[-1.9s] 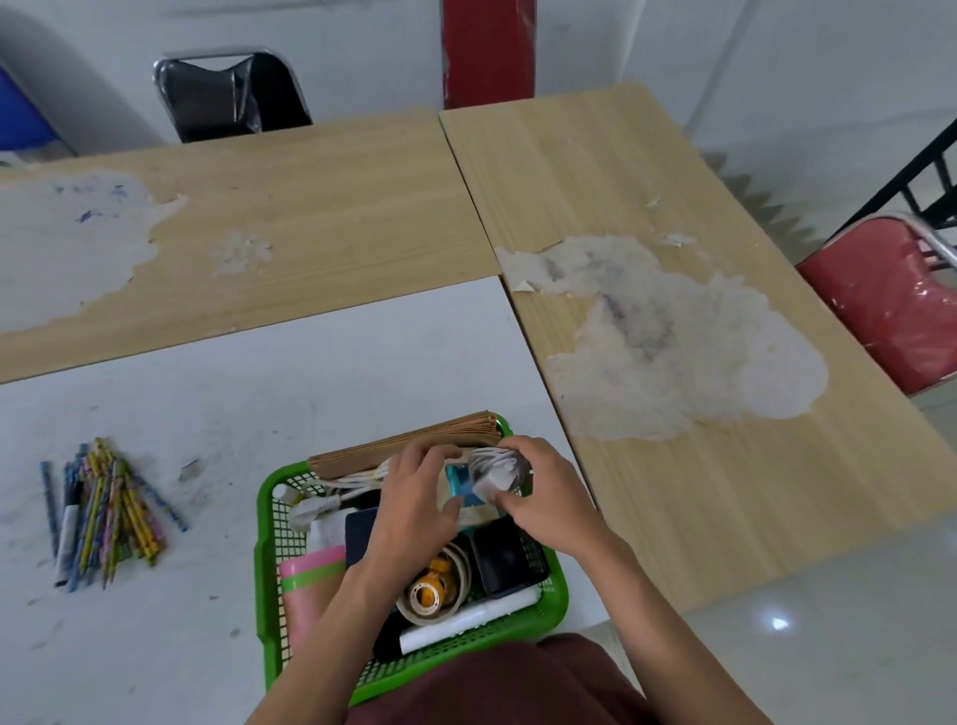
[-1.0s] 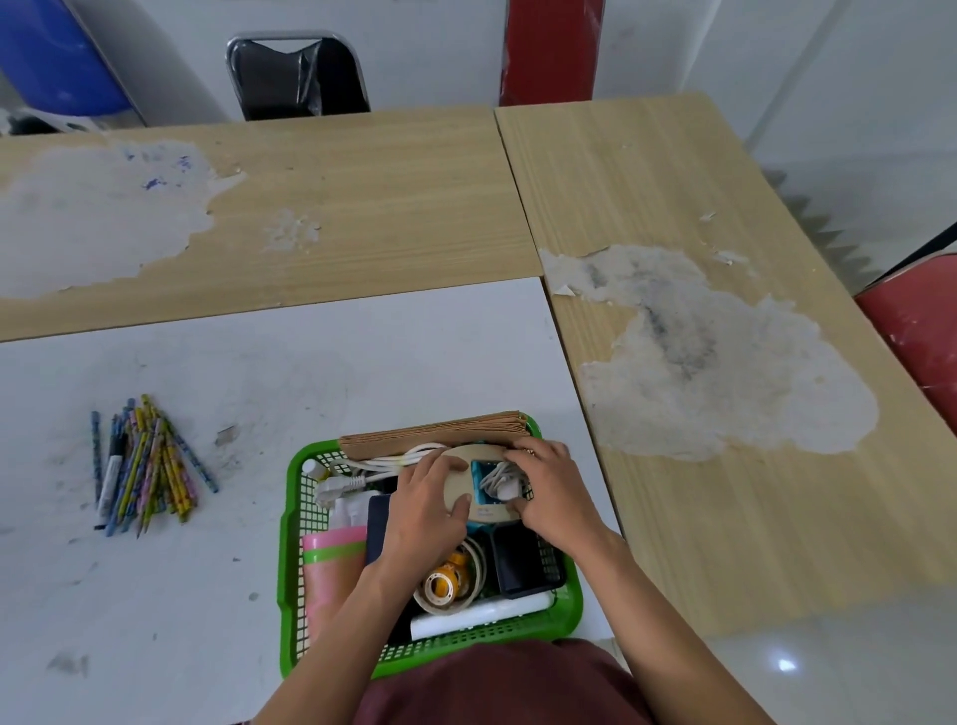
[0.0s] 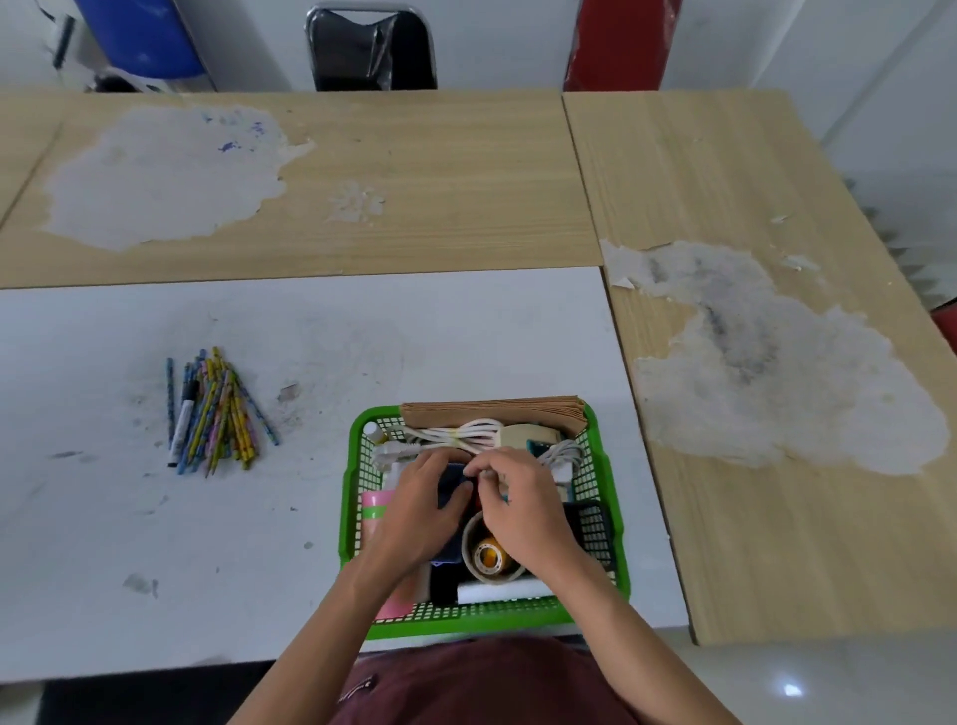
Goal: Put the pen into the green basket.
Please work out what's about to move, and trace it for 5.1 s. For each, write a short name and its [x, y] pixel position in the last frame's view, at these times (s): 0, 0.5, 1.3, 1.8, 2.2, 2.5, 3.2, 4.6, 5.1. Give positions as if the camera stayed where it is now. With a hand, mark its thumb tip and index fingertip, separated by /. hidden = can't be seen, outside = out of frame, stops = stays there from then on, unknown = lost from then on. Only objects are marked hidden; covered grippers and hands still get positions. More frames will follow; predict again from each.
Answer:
yellow-green patterned pencil: hidden hidden hidden [272, 397] [413, 427] [548, 479] hidden hidden hidden
yellow-orange patterned pencil: hidden hidden hidden hidden hidden hidden hidden [221, 400] [400, 398]
left hand: [471, 482]/[475, 460] [295, 476]/[297, 455] [216, 446]/[207, 445] [220, 436]/[222, 442] [325, 452]/[329, 451] [377, 474]/[384, 423] [375, 473]/[381, 436] [235, 452]/[225, 438] [331, 461]/[334, 440]
right hand: [487, 476]/[465, 473] [309, 457]/[290, 455] [315, 480]/[324, 489] [306, 466]/[314, 478] [335, 419]/[325, 430] [483, 462]/[479, 466] [519, 491]/[581, 495] [340, 443]/[348, 436] [342, 411]/[340, 420]

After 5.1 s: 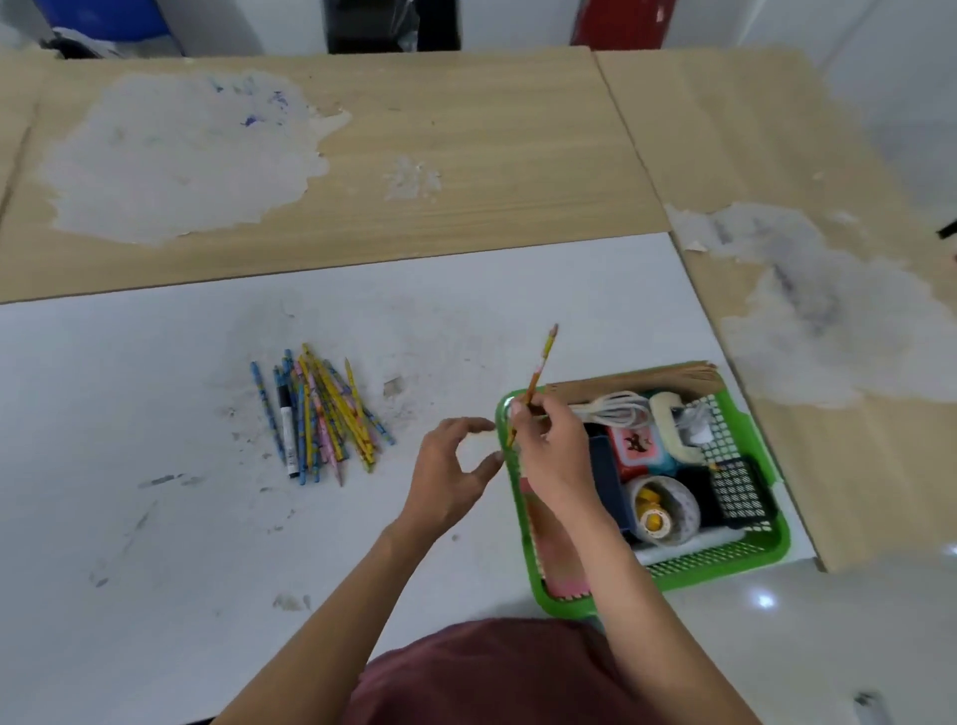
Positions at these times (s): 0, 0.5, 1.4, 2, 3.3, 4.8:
green plastic basket: [640, 486] [623, 487] [617, 473] [617, 473] [568, 491] [562, 500]
yellow-orange patterned pencil: [535, 380] [772, 448] [687, 475] stops
yellow pencil: [357, 395] [357, 395] [357, 395] [357, 395] [388, 390] [701, 481]
left hand: [499, 451]/[493, 430] [508, 467]/[502, 413] [471, 496]/[466, 495] [395, 475]/[395, 480] [392, 431]/[383, 428] [554, 486]/[538, 440]
right hand: [517, 399]/[512, 409] [749, 462]/[753, 457] [495, 504]/[469, 460] [478, 508]/[480, 497] [417, 524]/[423, 504] [675, 485]/[710, 474]

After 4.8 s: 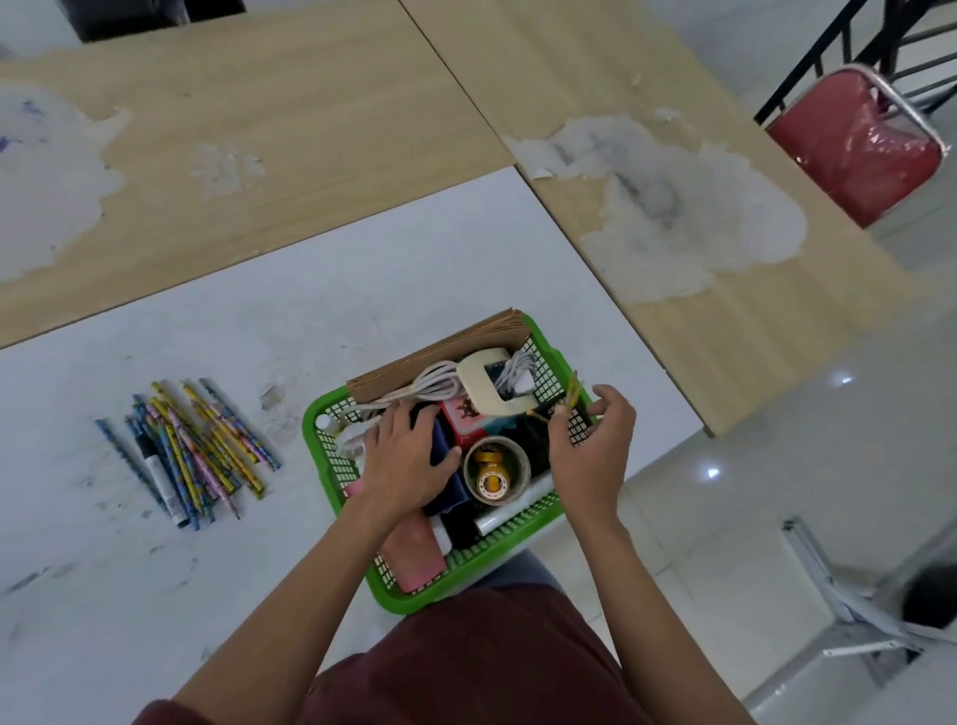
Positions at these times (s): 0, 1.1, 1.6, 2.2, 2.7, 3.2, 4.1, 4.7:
yellow pencil: [573, 398] [549, 421] stops
pink patterned pencil: hidden hidden [230, 441] [321, 369] [545, 342] [556, 384] [543, 408] [543, 408]
left hand: [457, 444]/[434, 404] [240, 487]/[222, 488] [240, 495]/[230, 481] [301, 441]/[307, 431] [434, 392]/[437, 383] [469, 407]/[479, 406] [192, 514]/[183, 507] [193, 505]/[203, 508]
right hand: [559, 408]/[588, 388] [321, 474]/[327, 428] [294, 485]/[303, 451] [286, 412]/[292, 419] [509, 370]/[506, 385] [532, 406]/[536, 411] [304, 508]/[277, 476] [304, 510]/[287, 478]

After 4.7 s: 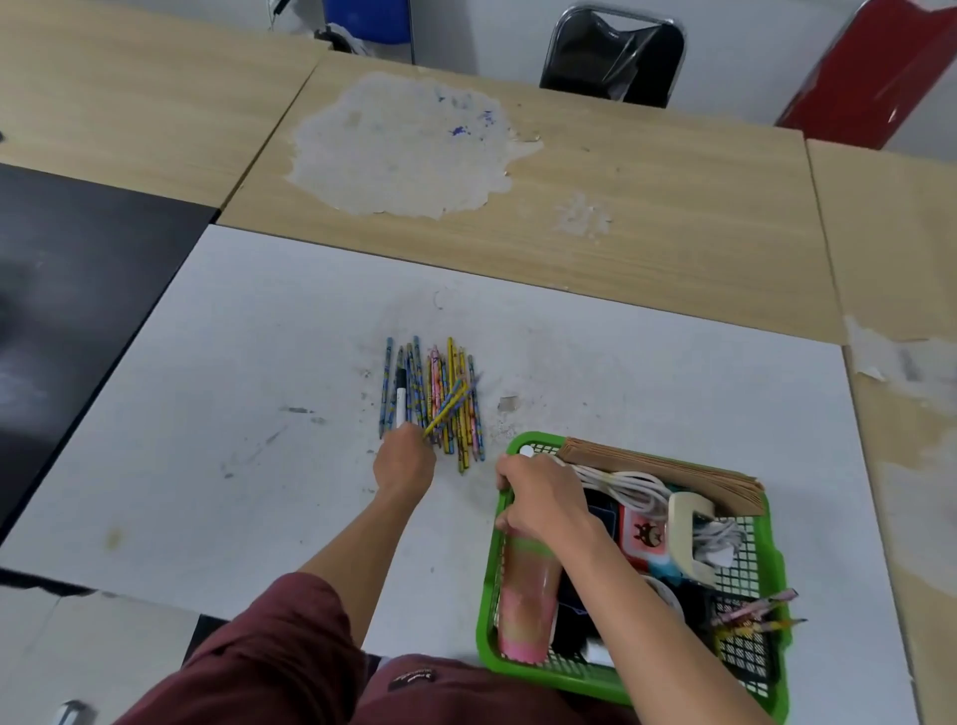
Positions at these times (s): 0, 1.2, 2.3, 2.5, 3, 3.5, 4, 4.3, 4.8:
yellow patterned pencil: [446, 410] [748, 589] [764, 621] [764, 621] [764, 621] hidden hidden hidden hidden
blue patterned pencil: hidden [500, 438] [463, 408] [460, 409] [562, 390] [700, 506] [792, 588] [823, 614] [779, 608]
left hand: [416, 442]/[418, 449] [650, 535]/[633, 489] [443, 445]/[432, 443] [424, 454]/[428, 452] [520, 448]/[528, 443] [616, 538]/[646, 526] [643, 576]/[641, 565] [645, 573]/[639, 564] [632, 573]/[638, 566]
right hand: [499, 519]/[502, 484] [723, 596]/[732, 598] [499, 499]/[492, 469] [498, 492]/[490, 470] [533, 432]/[534, 421] [667, 527]/[668, 545] [768, 610]/[767, 623] [789, 620]/[800, 636] [755, 623]/[784, 627]

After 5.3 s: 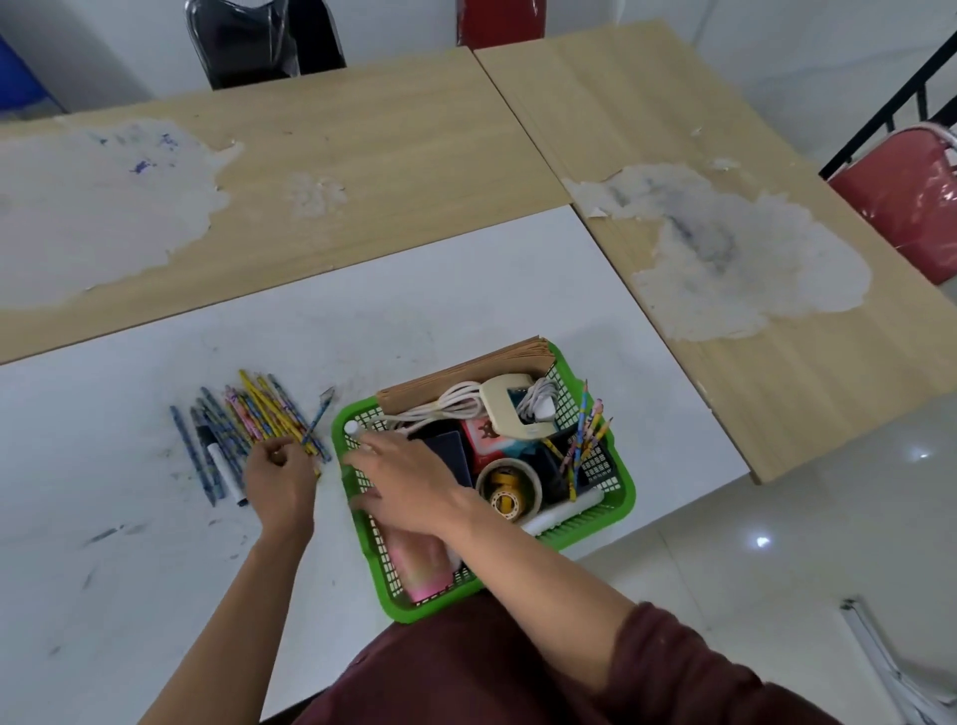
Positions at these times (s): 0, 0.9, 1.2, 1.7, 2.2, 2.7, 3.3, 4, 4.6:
blue patterned pencil: [313, 425] [316, 395] [432, 405] [630, 435] [606, 440] [583, 445] stops
blue patterned pencil: [193, 454] [193, 454] [193, 454] [193, 454] [193, 454] [193, 454] [193, 454] [199, 444] [404, 383]
left hand: [293, 450]/[294, 443] [313, 458]/[319, 451] [391, 456]/[398, 451] [451, 479]/[431, 441] [381, 461]/[377, 435] [274, 489]/[266, 489] [217, 496]/[213, 500] [234, 483]/[228, 498] [378, 459]/[378, 462]
right hand: [356, 497]/[350, 455] [322, 464]/[343, 437] [405, 406]/[402, 431] [602, 427]/[600, 444] [474, 445]/[476, 416] [319, 538]/[317, 456] [324, 527]/[328, 473] [326, 524]/[327, 476] [402, 412]/[380, 382]

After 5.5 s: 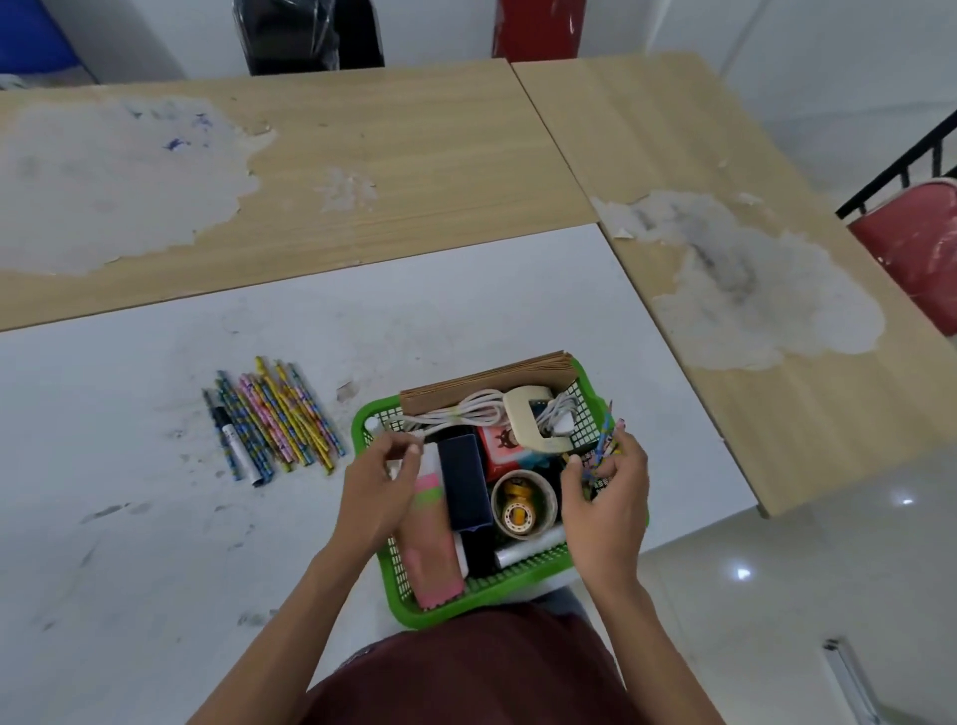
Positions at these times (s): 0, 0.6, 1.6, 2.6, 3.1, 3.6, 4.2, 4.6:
white marker with black cap: [238, 445] [232, 441] [439, 428] [580, 405] [572, 410] [642, 478] [628, 485] hidden
left hand: [414, 448]/[425, 447] [258, 469]/[248, 472] [399, 478]/[394, 461] [400, 477]/[403, 482] stops
right hand: [574, 458]/[609, 434] [349, 549]/[342, 490] [413, 427]/[415, 442] [556, 444]/[574, 426] [584, 437]/[585, 427] [616, 479]/[622, 470] [601, 488]/[639, 470] [516, 463]/[522, 445]

